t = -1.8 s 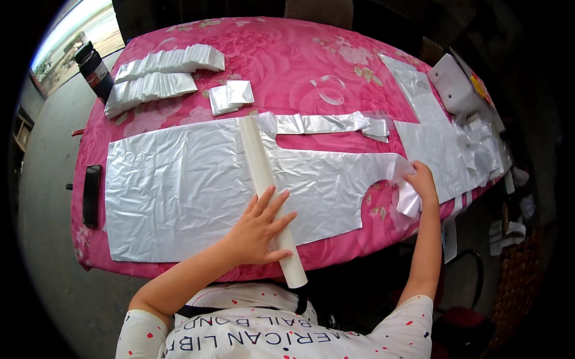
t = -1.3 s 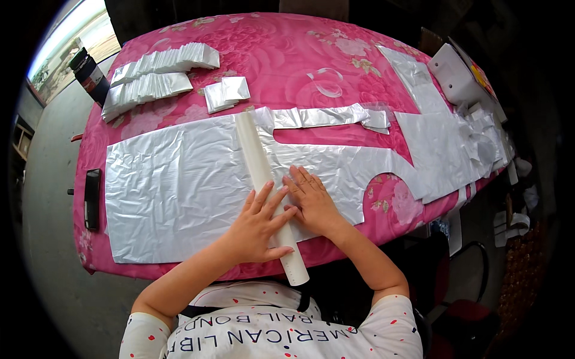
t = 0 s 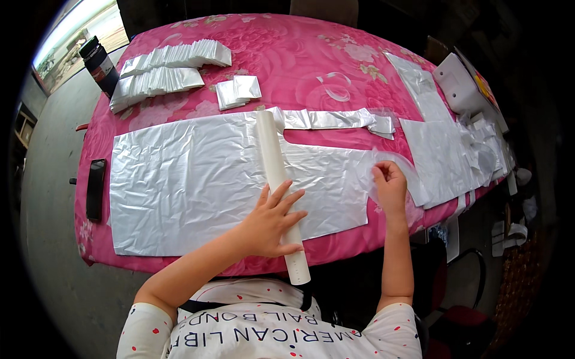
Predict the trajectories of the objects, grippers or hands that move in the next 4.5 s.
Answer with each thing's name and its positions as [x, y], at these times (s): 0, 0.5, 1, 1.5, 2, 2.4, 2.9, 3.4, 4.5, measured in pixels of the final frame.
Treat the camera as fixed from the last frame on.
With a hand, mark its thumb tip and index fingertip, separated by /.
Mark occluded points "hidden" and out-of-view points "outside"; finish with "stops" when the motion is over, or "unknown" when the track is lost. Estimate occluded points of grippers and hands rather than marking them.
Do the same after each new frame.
white plastic pipe: [281, 195] [278, 191] [282, 193] [287, 199] [280, 201] [281, 202] [281, 202] [281, 202] [158, 208]
translucent plastic bag: [243, 186] [229, 186] [225, 188] [207, 187] [210, 183] [212, 184] [195, 184] [174, 189] [136, 199]
left hand: [300, 248]/[304, 213] [250, 218]/[256, 218] [157, 199]/[158, 202] [256, 207]/[261, 181] [271, 210]/[264, 177] [269, 213]/[264, 177] [274, 212]/[266, 176] [253, 169]/[250, 147] [101, 239]/[125, 233]
right hand: [374, 169]/[374, 166] [246, 258]/[239, 239] [285, 264]/[307, 249] [286, 276]/[306, 270] [272, 174]/[287, 192] [341, 103]/[331, 97] [176, 127]/[179, 115] [187, 212]/[181, 177] [154, 237]/[141, 220]

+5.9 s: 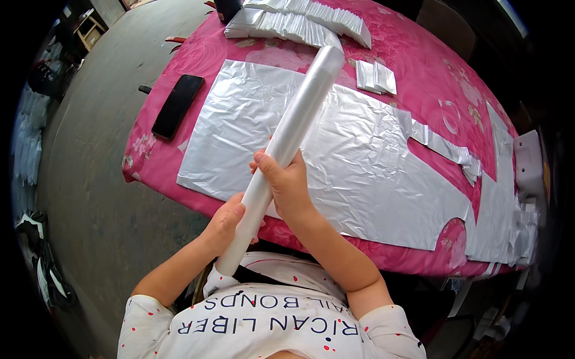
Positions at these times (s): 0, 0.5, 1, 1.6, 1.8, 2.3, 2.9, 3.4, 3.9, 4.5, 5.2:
white plastic pipe: [277, 157] [272, 201] [272, 206] [292, 252] [306, 213] [319, 195] [379, 162] [334, 203] [346, 110] [346, 118] [346, 118]
translucent plastic bag: [289, 133] [291, 180] [294, 184] [352, 166] [331, 163] [333, 159] [321, 171] [330, 165] [327, 173] [324, 187] [330, 166]
left hand: [249, 209]/[262, 207] [240, 249]/[252, 249] [237, 254]/[250, 254] [225, 262]/[236, 242] [277, 220]/[286, 196] [299, 260]/[319, 223] [305, 266]/[324, 230] [301, 251]/[325, 233] [302, 250]/[327, 237] [296, 243]/[317, 229] [316, 192]/[315, 156]
right hand: [258, 153]/[271, 137] [362, 120]/[357, 117] [338, 139]/[337, 141] [405, 119]/[404, 121] [373, 113]/[372, 113] [370, 103]/[369, 101] [376, 175]/[383, 150] [337, 213]/[331, 189] [345, 117]/[341, 95] [331, 221]/[317, 201] [337, 179]/[337, 184]

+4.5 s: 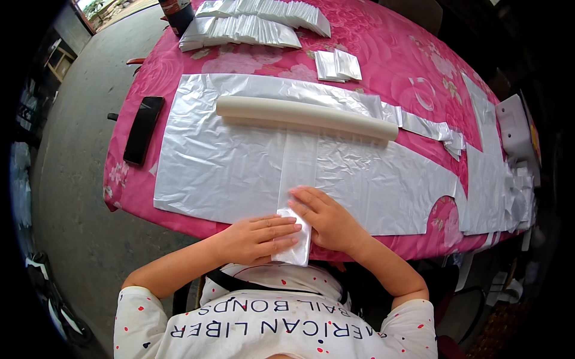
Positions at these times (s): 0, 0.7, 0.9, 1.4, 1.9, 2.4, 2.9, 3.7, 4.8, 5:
translucent plastic bag: [297, 188] [300, 166] [301, 167] [301, 164] [303, 165] [299, 208] [296, 175] [296, 173] [293, 175] [269, 197]
left hand: [279, 248]/[297, 231] [289, 195]/[282, 158] [302, 219]/[300, 177] [296, 210]/[298, 173] [286, 188]/[298, 173] [278, 220]/[292, 207] [280, 187]/[267, 158] [307, 201]/[302, 160] [249, 243]/[258, 231] [239, 264]/[245, 254]
right hand: [310, 221]/[292, 204] [310, 177]/[311, 183] [309, 181]/[313, 183] [312, 192]/[304, 165] [324, 176]/[306, 160] [313, 214]/[304, 206] [306, 178]/[312, 191] [304, 174]/[313, 189] [281, 182]/[282, 151] [241, 208]/[245, 169]

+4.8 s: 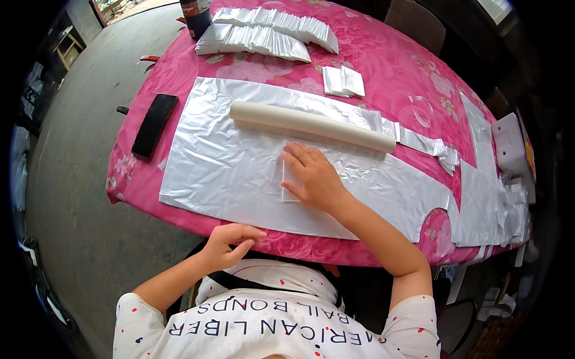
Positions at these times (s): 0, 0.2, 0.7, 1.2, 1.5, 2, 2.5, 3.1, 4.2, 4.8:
white plastic pipe: [314, 125] [314, 125] [314, 125] [314, 125] [314, 125] [332, 163] [359, 197] [370, 204] [373, 203] [368, 202]
translucent plastic bag: [296, 180] [273, 199] [247, 250] [354, 83] [354, 86] [361, 85] stops
translucent plastic bag: [270, 162] [270, 162] [270, 162] [270, 162] [270, 162] [270, 162] [270, 162] [336, 172] [313, 165] [320, 167]
left hand: [249, 243]/[259, 232] [237, 264]/[244, 255] [242, 260]/[244, 255] [254, 249]/[258, 229] [249, 249]/[251, 229] [301, 228]/[310, 197] [355, 259]/[363, 225] [367, 261]/[378, 226] [346, 221]/[345, 210] [355, 220]/[348, 213]
right hand: [283, 186]/[286, 158] [244, 210]/[250, 172] [250, 247]/[250, 240] [363, 92]/[361, 94] [362, 95]/[368, 94] [354, 207]/[360, 186] [436, 209]/[441, 199] [444, 212]/[449, 214] [341, 256]/[349, 237] [428, 217]/[428, 217]

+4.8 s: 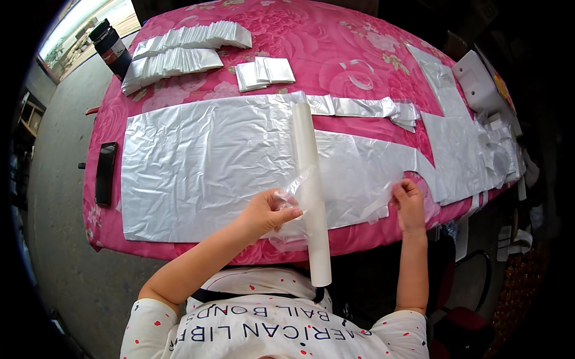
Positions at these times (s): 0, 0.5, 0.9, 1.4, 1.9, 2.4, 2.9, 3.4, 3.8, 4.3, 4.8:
white plastic pipe: [313, 190] [313, 190] [315, 191] [313, 194] [308, 192] [307, 192] [307, 192] [307, 192] [307, 192] [310, 196] [280, 197]
translucent plastic bag: [252, 168] [252, 169] [248, 172] [234, 172] [229, 168] [229, 168] [229, 170] [224, 171] [213, 166] [213, 169] [201, 173]
left hand: [301, 213]/[295, 206] [293, 204]/[289, 208] [189, 189]/[189, 192] [205, 177]/[207, 160] [294, 199]/[293, 167] [296, 199]/[293, 166] [294, 202]/[292, 168] [294, 201]/[291, 167] [300, 200]/[298, 166] [299, 200]/[292, 162] [223, 203]/[212, 161]
right hand: [396, 187]/[396, 186] [336, 249]/[345, 244] [315, 263]/[324, 255] [313, 265]/[321, 258] [305, 259]/[321, 253] [309, 105]/[299, 119] [418, 101]/[413, 91] [405, 57]/[394, 42] [144, 189]/[138, 177] [254, 203]/[246, 176] [256, 238]/[243, 211]

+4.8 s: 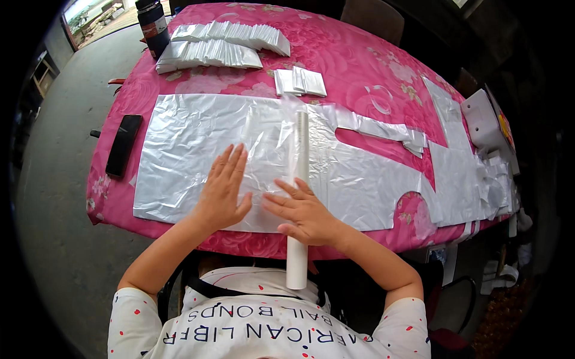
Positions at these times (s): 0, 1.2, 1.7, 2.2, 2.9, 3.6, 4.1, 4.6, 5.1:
white plastic pipe: [298, 197] [160, 188] [191, 156] [211, 153] [210, 221] [213, 242] [242, 249] [264, 192] [263, 193]
translucent plastic bag: [229, 163] [158, 166] [187, 127] [213, 128] [222, 192] [262, 180] [277, 179] [263, 177] [263, 177]
left hand: [246, 195]/[243, 153] [169, 257]/[161, 234] [193, 258]/[200, 240] [190, 224]/[207, 214] [190, 261]/[206, 267] [191, 286]/[198, 279] [201, 260]/[208, 240] [252, 262]/[264, 226] unknown
right hand: [276, 232]/[265, 205] [142, 174]/[152, 138] [165, 156]/[169, 140] [180, 188]/[189, 172] [273, 125]/[268, 127] [306, 126]/[310, 129] [309, 121]/[311, 122] [283, 123]/[285, 124] [269, 201]/[263, 175]

